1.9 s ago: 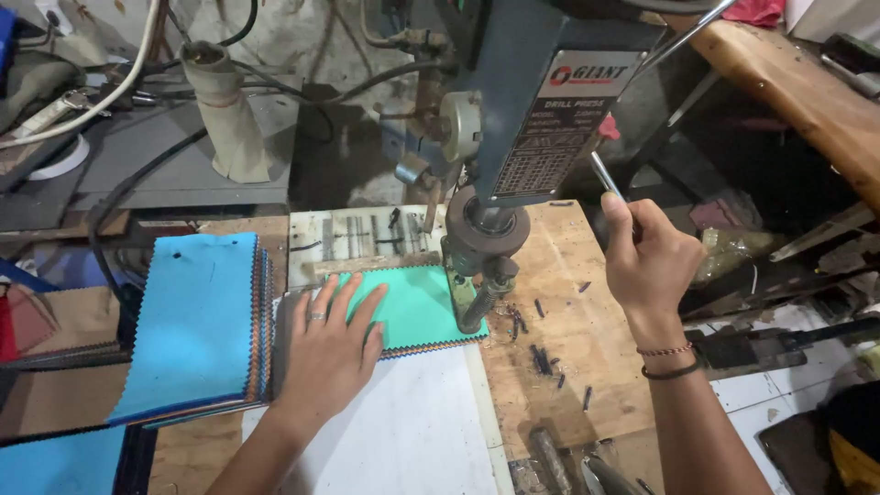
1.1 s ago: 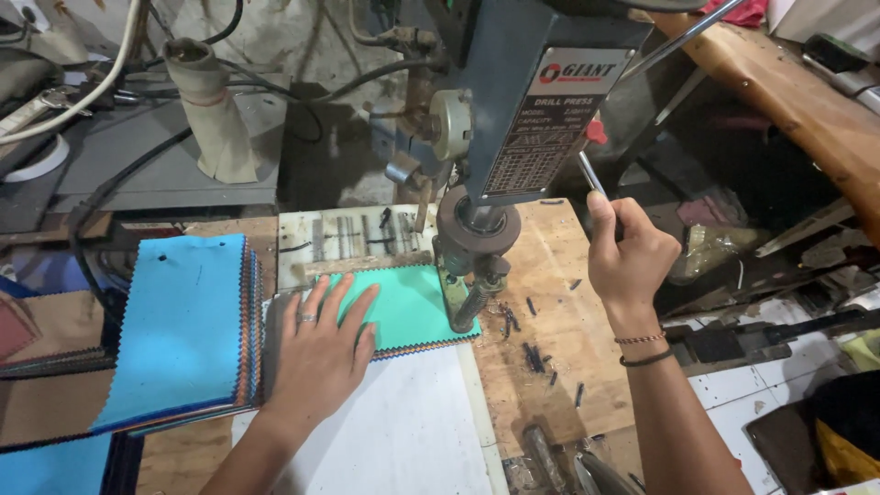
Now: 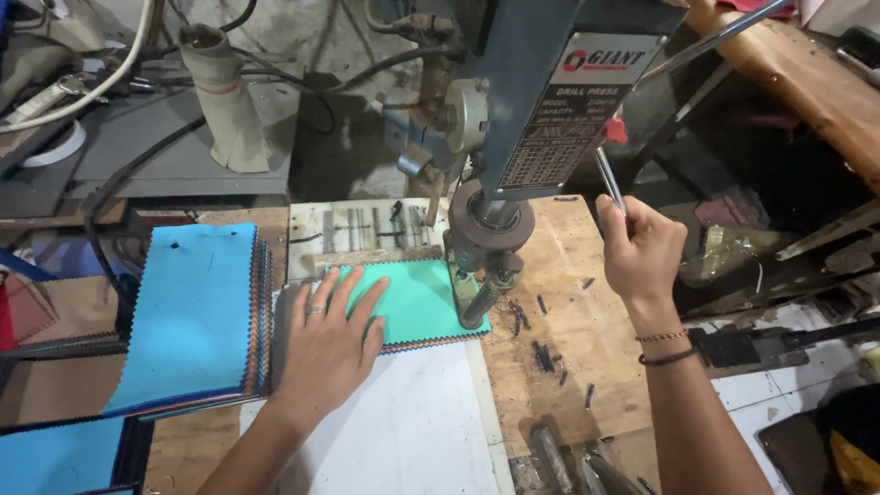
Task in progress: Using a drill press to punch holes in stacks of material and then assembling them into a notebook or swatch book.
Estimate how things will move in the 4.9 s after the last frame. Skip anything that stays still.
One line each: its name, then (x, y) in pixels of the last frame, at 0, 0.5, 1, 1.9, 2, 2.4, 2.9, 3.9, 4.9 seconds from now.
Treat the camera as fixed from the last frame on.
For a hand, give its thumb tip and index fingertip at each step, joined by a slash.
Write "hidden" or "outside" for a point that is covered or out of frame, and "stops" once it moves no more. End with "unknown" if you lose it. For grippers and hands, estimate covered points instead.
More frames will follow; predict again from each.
right hand: (607, 197)/(631, 245) (602, 195)/(623, 243) (602, 196)/(622, 241) (595, 191)/(613, 237) (595, 191)/(612, 235) (595, 188)/(609, 234) (593, 186)/(600, 229) (598, 185)/(593, 229) (590, 179)/(588, 224)

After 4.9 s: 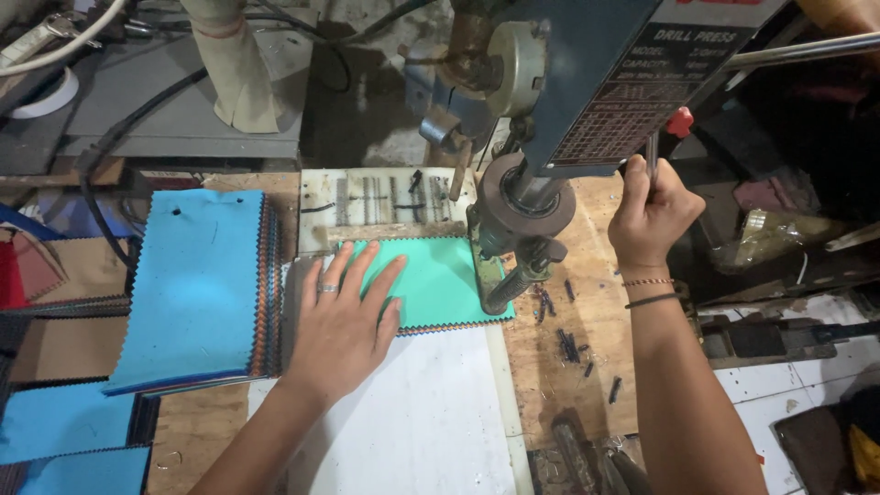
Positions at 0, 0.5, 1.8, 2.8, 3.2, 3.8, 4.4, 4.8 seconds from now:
three-spoke drill press feed handle with red knobs: (677, 107) (686, 102) (636, 82) (679, 75) (657, 100) (675, 89) stops
swatch stack with green and blue faces: (408, 286) (408, 287) (408, 285) (400, 291) (398, 297) (405, 273) (384, 471) outside
wooden-handled awl: (573, 458) (573, 458) (573, 458) (573, 458) (573, 458) (573, 458) (575, 476) (609, 480)
left hand: (394, 306)/(401, 262) (393, 306)/(400, 261) (394, 301)/(400, 259) (389, 305)/(393, 263) (395, 314)/(388, 268) (364, 300)/(386, 276) outside (405, 463)/(363, 445)
right hand: (639, 157)/(631, 207) (641, 149)/(635, 183) (626, 135)/(626, 169) outside (708, 38)/(694, 64) (644, 487)/(641, 458) outside/(550, 434) outside/(626, 472)

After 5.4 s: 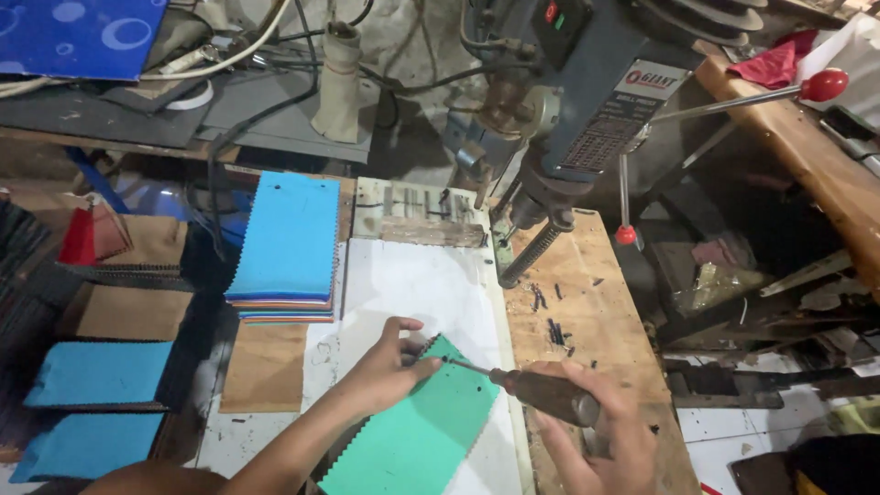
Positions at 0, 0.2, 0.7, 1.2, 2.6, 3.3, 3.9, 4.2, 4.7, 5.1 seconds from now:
swatch stack with green and blue faces: (413, 429) (416, 428) (415, 427) (415, 426) (419, 433) (419, 393) (449, 420) (447, 422) (459, 399) (456, 400)
wooden-handled awl: (533, 389) (527, 388) (515, 405) (509, 408) (567, 427) stops
left hand: (436, 356)/(420, 331) (433, 360)/(423, 328) (435, 363)/(424, 329) (436, 363)/(425, 329) (439, 374)/(428, 330) (395, 474)/(367, 421) (460, 491)/(445, 428) (426, 452)/(398, 400) (476, 430)/(474, 379) (508, 437)/(511, 394)
right hand: (535, 415)/(568, 368) (531, 406)/(557, 362) (516, 424)/(535, 378) (513, 440)/(519, 379) (445, 387)/(460, 377) (470, 353)/(454, 320) (520, 349)/(513, 333) (486, 436)/(495, 393) (512, 491)/outside outside

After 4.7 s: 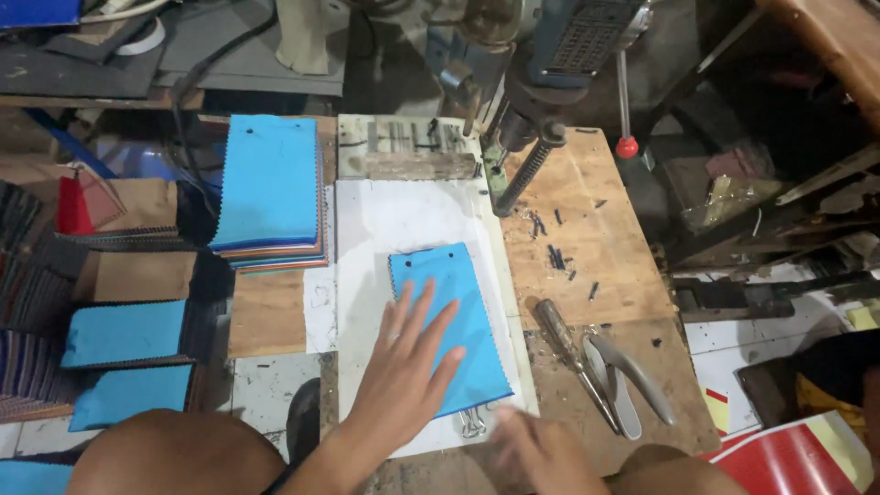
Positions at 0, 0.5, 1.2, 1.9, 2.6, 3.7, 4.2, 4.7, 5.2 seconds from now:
swatch stack with green and blue faces: (448, 327) (448, 330) (450, 333) (446, 336) (372, 243) (275, 165) (279, 171) (284, 162) (289, 167)
left hand: (461, 354)/(458, 306) (496, 358)/(499, 319) (400, 379)/(388, 365) (418, 354)/(405, 363) (318, 276)/(320, 255) (221, 185)/(220, 190) (222, 193)/(218, 195) (204, 160)/(211, 161) (93, 177)/(172, 160)
right hand: (504, 407)/(494, 446) (466, 420)/(458, 446) (547, 360)/(553, 342) (465, 339)/(492, 345) (383, 265)/(403, 239) (264, 182)/(314, 182) (264, 192)/(312, 186) (279, 165)/(289, 165) (302, 181)/(316, 164)

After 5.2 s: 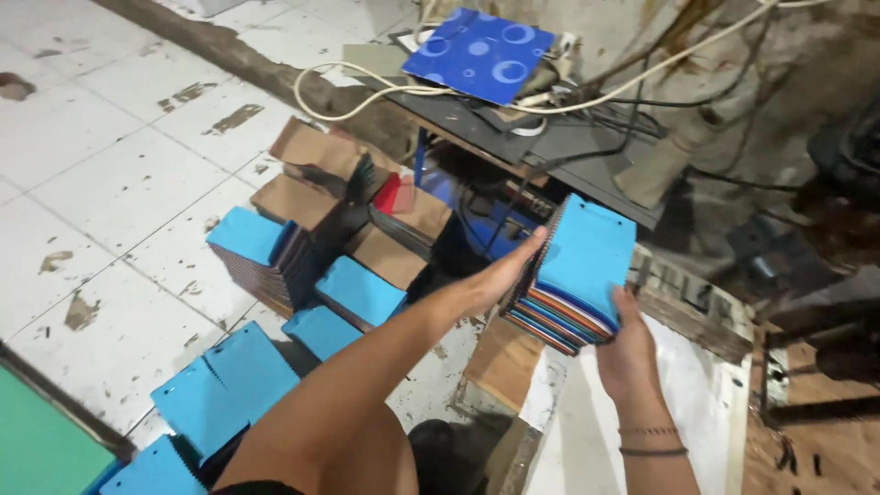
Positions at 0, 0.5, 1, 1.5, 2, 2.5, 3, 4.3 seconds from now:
tan-topped swatch stack: (389, 257) (389, 257) (389, 257) (389, 257) (374, 234) (392, 238) (630, 462) outside
left hand: (539, 224)/(542, 222) (356, 293)/(353, 286) (377, 312)/(365, 289) (379, 311)/(365, 286) (370, 250)/(392, 268) (356, 245)/(368, 249) outside/(549, 494) outside
right hand: (619, 285)/(621, 274) (450, 277)/(453, 263) (420, 262)/(429, 274) (406, 269)/(406, 277) (394, 238)/(396, 252) (425, 241)/(438, 237) (718, 412)/(707, 403) outside

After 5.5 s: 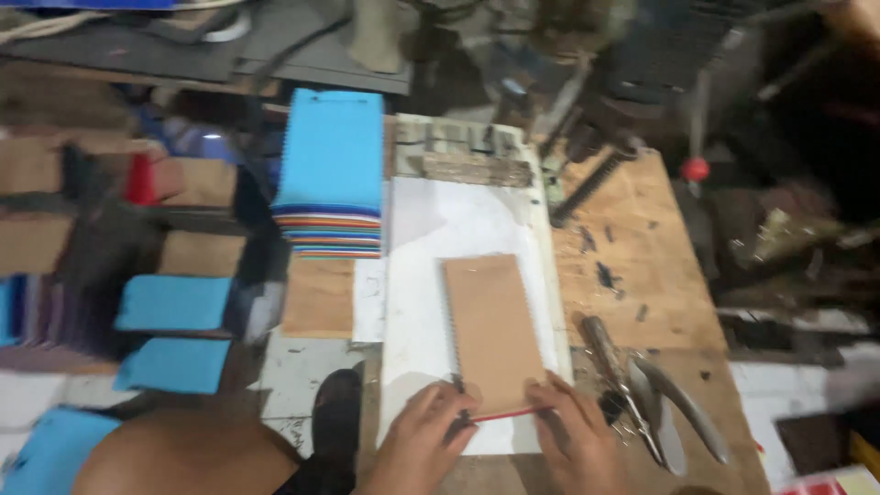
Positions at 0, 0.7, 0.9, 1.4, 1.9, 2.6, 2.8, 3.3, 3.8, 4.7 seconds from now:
tan-topped swatch stack: (494, 334) hidden hidden hidden hidden (495, 415) (495, 415) (495, 415) (495, 415) hidden
blue-topped swatch stack: (175, 302) (175, 302) (175, 302) (190, 297) (177, 293) (205, 394) (358, 422) (541, 365) (502, 341) (496, 338)
left hand: (472, 428)/(473, 406) (97, 342)/(80, 329) (132, 341)/(122, 338) (147, 302)/(136, 307) (180, 286)/(161, 274) (222, 442)/(170, 313) (342, 443)/(317, 354) (529, 433)/(515, 372) (505, 380)/(494, 351) (472, 384)/(459, 406)
right hand: (545, 423)/(529, 389) (160, 338)/(149, 329) (178, 324)/(170, 318) (217, 336)/(212, 323) (178, 282)/(160, 248) (205, 401)/(157, 363) (340, 474)/(290, 396) (577, 294)/(555, 263) (499, 263)/(484, 254) (497, 272)/(489, 230)

